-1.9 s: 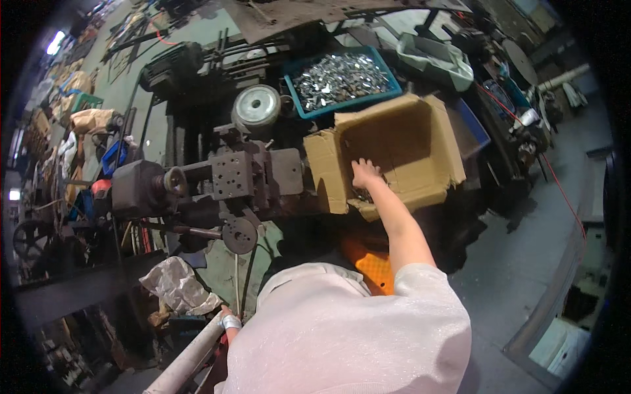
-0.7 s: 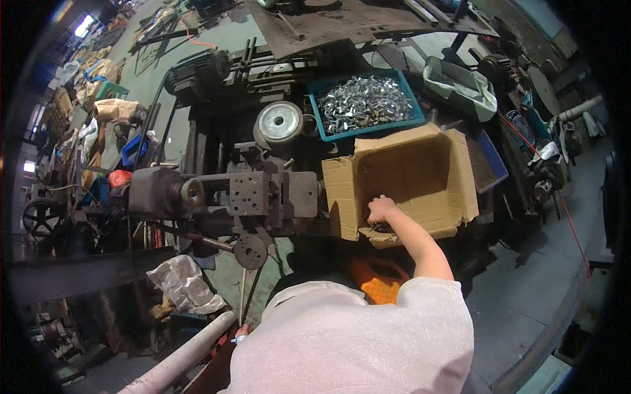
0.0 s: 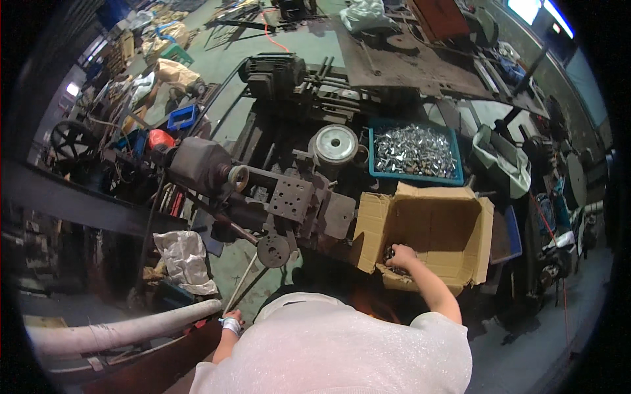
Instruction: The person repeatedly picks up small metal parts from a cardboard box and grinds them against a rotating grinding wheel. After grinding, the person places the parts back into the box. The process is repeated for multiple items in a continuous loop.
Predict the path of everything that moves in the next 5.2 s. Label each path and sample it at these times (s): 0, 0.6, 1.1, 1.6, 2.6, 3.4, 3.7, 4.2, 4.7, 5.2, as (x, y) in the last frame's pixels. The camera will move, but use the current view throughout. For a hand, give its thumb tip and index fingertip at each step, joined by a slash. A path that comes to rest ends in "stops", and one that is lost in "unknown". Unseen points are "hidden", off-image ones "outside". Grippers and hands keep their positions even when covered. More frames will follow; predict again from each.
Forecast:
handful of small metal parts: (390, 253) (395, 251) (418, 251) (273, 252) (236, 303) (237, 329) (255, 333) (288, 318) (293, 308) (304, 309)
small shiny metal part: hidden hidden hidden hidden hidden hidden hidden hidden (304, 232) (298, 268)
left hand: (238, 310)/(238, 311) (245, 313)/(245, 316) (220, 278)/(223, 276) (264, 233)/(289, 250) (243, 285)/(253, 285) (231, 322)/(234, 319) (250, 330)/(249, 327) (285, 316)/(285, 313) (292, 302)/(295, 300) (301, 303)/(305, 301)
right hand: (389, 264)/(394, 250) (392, 257)/(395, 248) (419, 244)/(417, 243) (273, 256)/(272, 248) (233, 303)/(224, 295) (267, 294)/(268, 291) (292, 276)/(294, 274) (310, 251)/(311, 250) (305, 234)/(306, 230) (311, 259)/(314, 257)

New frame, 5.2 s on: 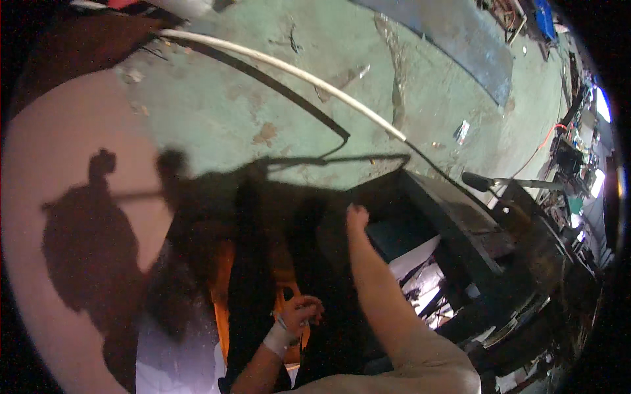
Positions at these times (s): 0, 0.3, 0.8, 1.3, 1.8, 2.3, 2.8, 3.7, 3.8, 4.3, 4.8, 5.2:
handful of small metal parts: (305, 317) (282, 337) outside hidden outside (525, 378) hidden hidden hidden (529, 384) outside (528, 382)
small shiny metal part: (348, 213) (309, 251) outside hidden outside (516, 383) (523, 364) (526, 358) (526, 357) (524, 383) outside (520, 385)
left hand: (313, 306)/(317, 303) (284, 322)/(288, 318) outside unknown
right hand: (349, 205)/(351, 208) (308, 249)/(307, 249) outside unknown

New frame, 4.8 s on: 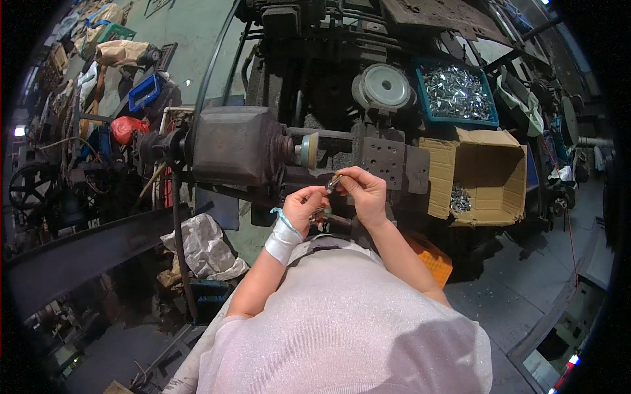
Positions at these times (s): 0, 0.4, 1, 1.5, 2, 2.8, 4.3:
handful of small metal parts: (318, 213) (309, 198) hidden hidden (314, 209) hidden (316, 206)
small shiny metal part: (333, 183) (326, 187) (319, 173) (317, 171) (345, 190) hidden hidden
left hand: (322, 193)/(327, 192) (327, 193)/(325, 189) (323, 176)/(322, 178) (320, 174)/(319, 176) (315, 186)/(323, 180) (321, 191)/(323, 189) (319, 183)/(324, 188)
right hand: (342, 180)/(338, 176) (335, 179)/(332, 179) (327, 163)/(326, 164) (324, 161)/(322, 161) (340, 168)/(336, 171) (329, 182)/(329, 180) (329, 173)/(327, 171)

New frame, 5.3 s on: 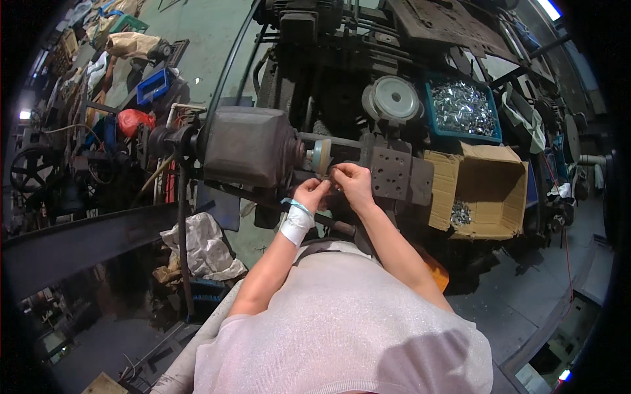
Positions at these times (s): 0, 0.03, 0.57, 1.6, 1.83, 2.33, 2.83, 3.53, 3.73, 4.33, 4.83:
left hand: (325, 180)/(329, 185) (323, 180)/(328, 185) (311, 182)/(328, 188) (329, 179)/(327, 187) (326, 183)/(327, 190) (330, 187)/(330, 195) (328, 179)/(330, 185) (310, 190)/(319, 183) (313, 190)/(321, 182) (327, 188)/(329, 189) (326, 179)/(327, 184)
right hand: (335, 171)/(333, 171) (338, 171)/(336, 172) (328, 196)/(327, 192) (332, 167)/(332, 169) (333, 171)/(332, 171) (335, 177)/(333, 176) (331, 167)/(330, 168) (331, 193)/(329, 198) (330, 194)/(328, 198) (334, 179)/(335, 179) (333, 167)/(332, 169)

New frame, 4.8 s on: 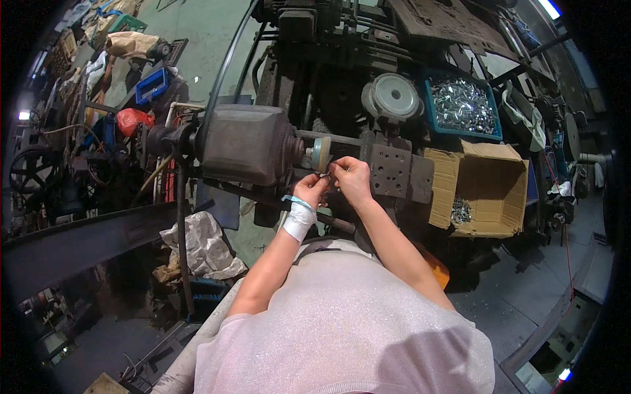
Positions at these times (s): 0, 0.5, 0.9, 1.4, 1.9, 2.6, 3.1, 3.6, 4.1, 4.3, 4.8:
small shiny metal part: hidden hidden hidden hidden hidden (328, 189) (324, 175) (326, 175) (330, 180) (326, 176) (325, 175)
left hand: (325, 177)/(326, 182) (322, 182)/(328, 190) (328, 182)/(327, 186) (327, 178)/(327, 183) (306, 183)/(321, 182) (326, 193)/(327, 189) (326, 182)/(326, 187) (324, 181)/(327, 188) (327, 185)/(328, 193) (328, 182)/(328, 189) (326, 179)/(328, 186)
right hand: (332, 165)/(332, 167) (335, 176)/(332, 173) (334, 170)/(333, 170) (332, 166)/(333, 166) (329, 196)/(328, 199) (334, 190)/(334, 187) (334, 169)/(334, 171) (335, 170)/(333, 171) (335, 173)/(334, 173) (334, 168)/(334, 169) (333, 166)/(334, 165)

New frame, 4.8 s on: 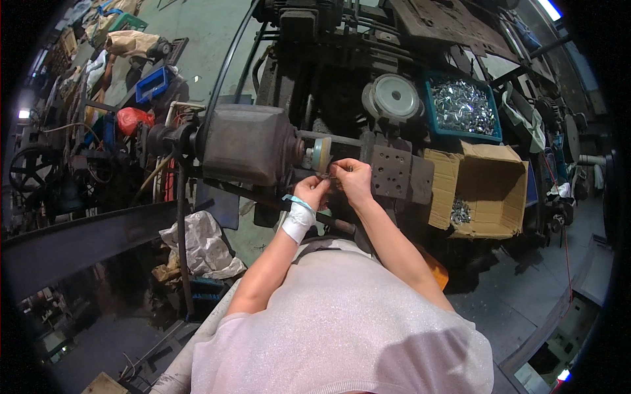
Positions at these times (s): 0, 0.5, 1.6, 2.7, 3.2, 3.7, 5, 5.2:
small shiny metal part: hidden hidden (327, 179) (330, 181) (328, 178) (325, 175) (343, 206) (341, 208)
left hand: (327, 180)/(329, 186) (301, 180)/(324, 187) (329, 185)/(330, 189) (324, 185)/(329, 190) (330, 183)/(328, 188) (329, 180)/(329, 184) (339, 212)/(339, 205) (338, 212)/(337, 205)
right hand: (334, 166)/(334, 165) (326, 205)/(325, 201) (336, 172)/(336, 174) (341, 176)/(337, 174) (336, 170)/(335, 172) (334, 168)/(333, 170) (352, 207)/(350, 201) (352, 208)/(351, 203)

